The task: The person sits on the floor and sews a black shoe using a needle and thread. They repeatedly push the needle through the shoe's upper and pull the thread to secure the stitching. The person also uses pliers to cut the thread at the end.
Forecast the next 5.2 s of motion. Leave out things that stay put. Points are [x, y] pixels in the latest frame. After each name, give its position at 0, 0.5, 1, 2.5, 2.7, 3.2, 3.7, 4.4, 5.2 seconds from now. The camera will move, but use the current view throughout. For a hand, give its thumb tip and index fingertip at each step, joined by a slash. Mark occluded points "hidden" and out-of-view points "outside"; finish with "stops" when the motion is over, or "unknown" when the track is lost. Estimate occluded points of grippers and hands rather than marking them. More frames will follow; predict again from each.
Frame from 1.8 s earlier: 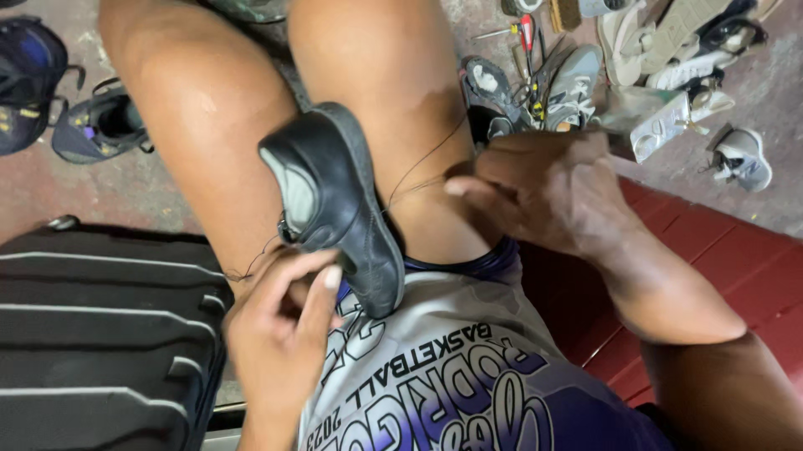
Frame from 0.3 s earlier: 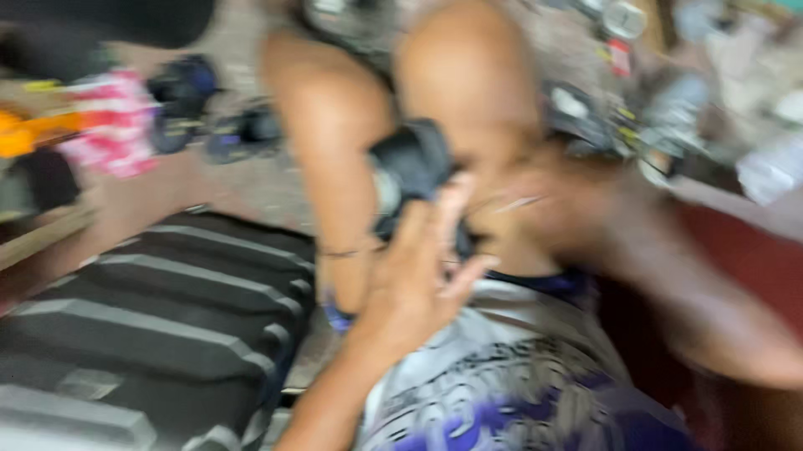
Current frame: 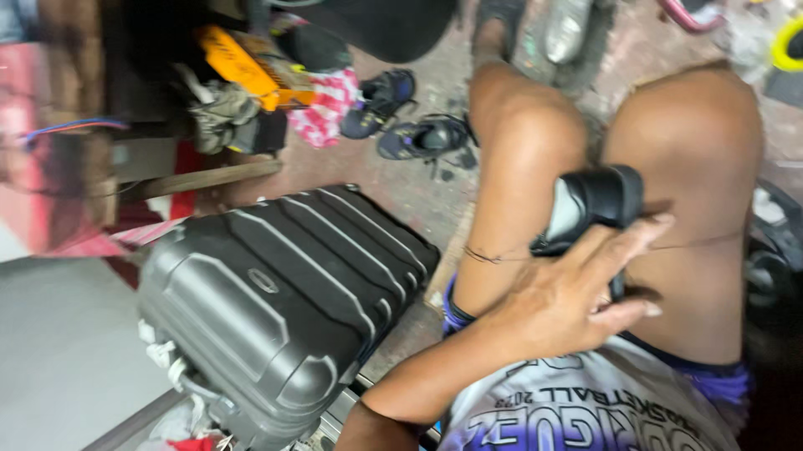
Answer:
black leather strap shoe: [592, 219] [615, 204] [545, 219] [526, 211] [530, 214] [533, 208] [571, 209] [529, 208] [512, 211]
sewing awl with yellowish handle: [660, 257] [678, 269] [627, 272] [605, 264] [620, 268] [639, 260] [652, 231] [638, 259] [588, 243]
black sewing thread: [684, 243] [519, 249] [645, 212] [645, 210] [625, 214] [616, 209] [484, 238] [611, 214] [574, 226]
left hand: [650, 311]/[652, 216] [636, 294]/[641, 235] [525, 270]/[528, 254] [527, 261]/[521, 269] [523, 262]/[509, 267] [535, 255]/[517, 275] [424, 270]/[428, 285] [534, 252]/[530, 251] [508, 257]/[487, 275]
right hand: [641, 274]/[638, 239] [674, 275]/[673, 244] [570, 291]/[612, 214] [559, 286]/[609, 189] [576, 289]/[627, 193] [593, 268]/[627, 189] [622, 243]/[626, 188] [592, 274]/[614, 199] [582, 255]/[587, 231]

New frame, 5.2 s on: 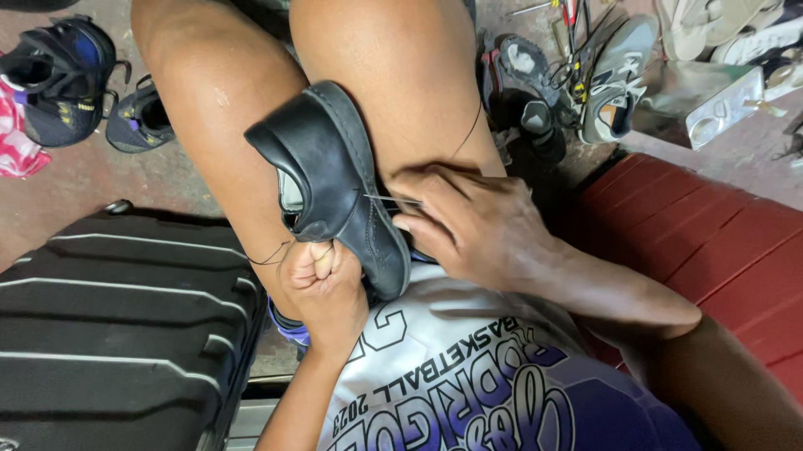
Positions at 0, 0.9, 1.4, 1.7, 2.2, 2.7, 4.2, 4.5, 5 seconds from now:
black leather strap shoe: [333, 185] [339, 186] [347, 195] [339, 179] [326, 175] [333, 180] [329, 192] [335, 186] [339, 179]
sewing awl with yellowish handle: [412, 203] [439, 175] [481, 131] [463, 139] [509, 155] [397, 208] [397, 196] [414, 185] [417, 176]
black sewing thread: [386, 194] [393, 195] [419, 197] [412, 184] [433, 157] [433, 157] [221, 267] [235, 260] [229, 251]
left hand: [349, 237]/[334, 268] [365, 237]/[365, 233] [367, 246]/[368, 239] [387, 240]/[367, 220] [344, 227]/[336, 218] [350, 227]/[346, 223] [286, 282]/[294, 276] [190, 290]/[180, 289] [318, 252]/[313, 246]
right hand: [409, 218]/[405, 190] [415, 181]/[428, 202] [453, 150]/[465, 180] [446, 149]/[451, 181] [508, 153]/[481, 135] [414, 215]/[386, 194] [387, 198]/[380, 192] [389, 192]/[383, 185] [392, 185]/[388, 176]

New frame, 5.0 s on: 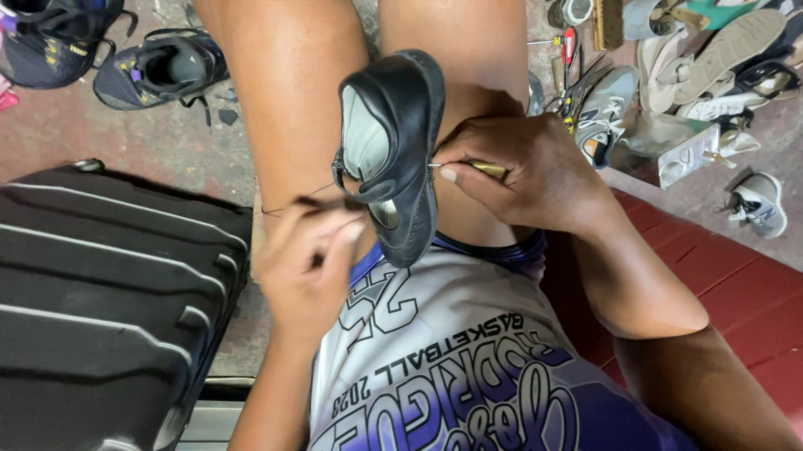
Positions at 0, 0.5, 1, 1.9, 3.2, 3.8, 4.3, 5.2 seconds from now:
black leather strap shoe: [393, 153] [387, 163] [436, 171] [436, 162] [438, 154] [439, 139] [439, 136] [404, 167]
sewing awl with yellowish handle: [474, 167] [451, 183] [482, 186] hidden [502, 218] [480, 218] [463, 218] [484, 208]
black sewing thread: [301, 198] [300, 210] [335, 205] [333, 206] [524, 196] [518, 158] [539, 139] [470, 193]
left hand: [351, 225]/[347, 217] [359, 208]/[373, 178] [417, 215]/[424, 177] [425, 202]/[423, 213] [422, 213]/[413, 170] [485, 230]/[472, 126] [483, 223]/[472, 133] [389, 232]/[380, 236]
right hand: [446, 171]/[445, 161] [442, 188]/[440, 177] [486, 198]/[472, 182] [486, 191]/[508, 182] [478, 229]/[476, 199] [559, 131]/[555, 123] [495, 208]/[482, 167] [420, 235]/[458, 151]

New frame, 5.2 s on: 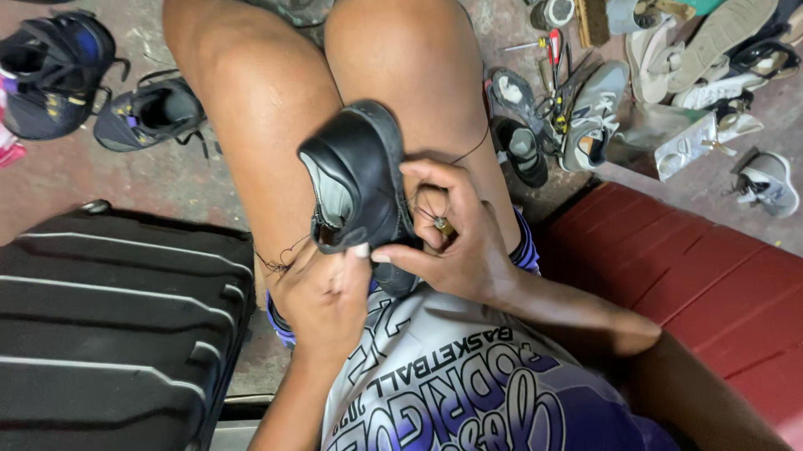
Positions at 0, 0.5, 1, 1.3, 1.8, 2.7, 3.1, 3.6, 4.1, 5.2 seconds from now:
black leather strap shoe: [361, 190] [351, 177] [348, 167] [349, 172] [355, 169] [361, 201] [368, 169] [338, 179] [346, 180] [356, 189]
sewing awl with yellowish handle: [440, 223] [425, 212] [436, 210] [435, 202] [434, 188] [467, 193] [485, 196] [443, 206] [408, 215] [415, 207]
black sewing thread: [420, 210] [282, 241] [427, 169] [427, 174] [419, 184] [436, 201] [296, 234] [440, 155] [440, 155] [267, 239]
left hand: [355, 254]/[347, 258] [284, 282]/[290, 288] [365, 225]/[356, 248] [364, 217]/[349, 250] [353, 223]/[346, 235] [364, 251]/[362, 252] [401, 221]/[377, 211] [345, 223]/[352, 232] [359, 224]/[360, 227] [321, 253]/[327, 256]
right hand: [382, 254]/[409, 171] [372, 238]/[398, 156] [392, 240]/[421, 130] [421, 251]/[440, 145] [424, 203]/[435, 195] [444, 161]/[463, 189] [484, 134]/[472, 160] [480, 213]/[460, 197] [435, 226]/[407, 200] [406, 208]/[404, 200]

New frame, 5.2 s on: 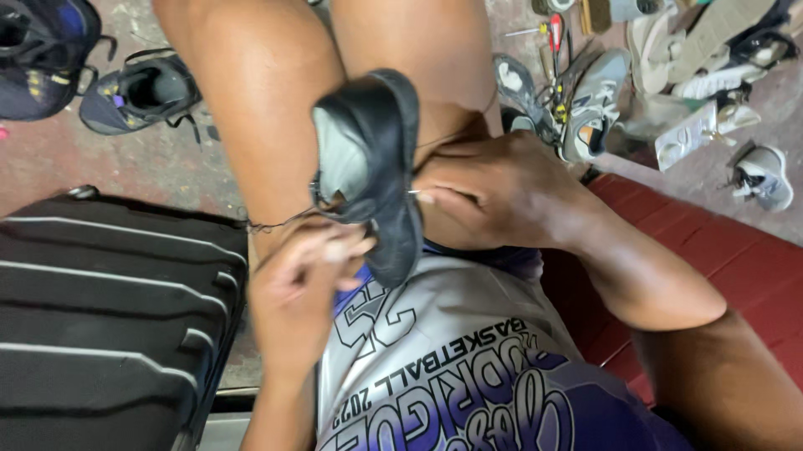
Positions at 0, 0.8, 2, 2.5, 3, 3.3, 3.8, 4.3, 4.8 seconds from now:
black leather strap shoe: [370, 173] [371, 168] [322, 178] [319, 172] [355, 176] [357, 171] [380, 146] [375, 169] [366, 151]
sewing awl with yellowish handle: [433, 193] [458, 178] [393, 204] [397, 200] [446, 188] [514, 149] [495, 200] [465, 229] [476, 257]
black sewing thread: [279, 223] [271, 214] [431, 142] [430, 140] [433, 185] [451, 168] [476, 190] [440, 199] [448, 233]
left hand: [332, 240]/[337, 243] [365, 215]/[352, 211] [326, 232]/[332, 214] [330, 233]/[323, 238] [361, 237]/[357, 229] [367, 235]/[366, 224] [452, 204]/[447, 197] [365, 251]/[355, 208] [431, 239]/[398, 153]
right hand: [424, 194]/[421, 185] [435, 192]/[422, 173] [410, 215]/[397, 205] [419, 212]/[408, 197] [423, 205]/[474, 185] [482, 162]/[536, 167] [478, 226]/[503, 207] [449, 234]/[445, 203] [452, 246]/[458, 230]

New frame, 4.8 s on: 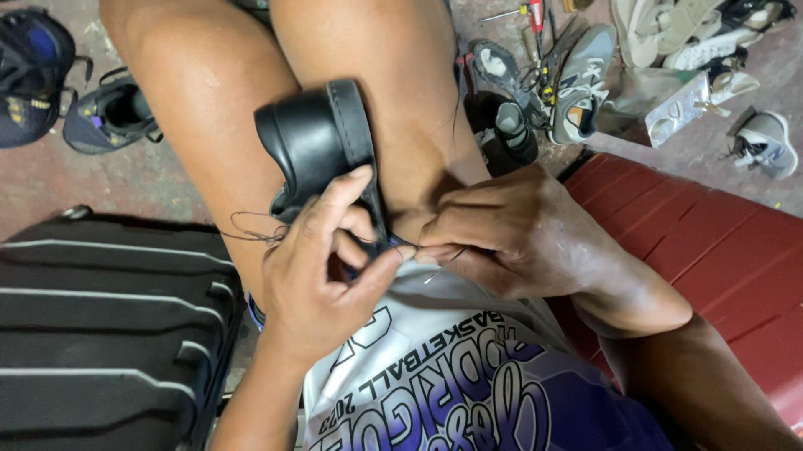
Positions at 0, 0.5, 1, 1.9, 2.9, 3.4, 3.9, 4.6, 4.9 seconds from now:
black leather strap shoe: [326, 169] [325, 170] [335, 163] [350, 165] [340, 173] [325, 172] [331, 160] [324, 156] [332, 160]
sewing awl with yellowish handle: [445, 263] [545, 125] hidden hidden [430, 209] [406, 201] [430, 200] [448, 184] [482, 180]
black sewing thread: [412, 244] [422, 179] [480, 158] [447, 155] [396, 209] [258, 252] [398, 168] [396, 185] [413, 182]
left hand: [402, 248]/[356, 169] [376, 240]/[319, 178] [435, 235]/[373, 158] [450, 239]/[394, 162] [347, 232]/[334, 249] [212, 289]/[210, 303] [350, 215]/[333, 247] [334, 216]/[332, 227] [340, 227]/[341, 198]
right hand: [421, 254]/[425, 238] [527, 114]/[512, 120] [562, 104]/[574, 65] [570, 145]/[561, 115] [373, 242]/[400, 155] [354, 225]/[374, 174] [393, 230]/[414, 120] [420, 189]/[424, 183] [440, 183]/[444, 186]

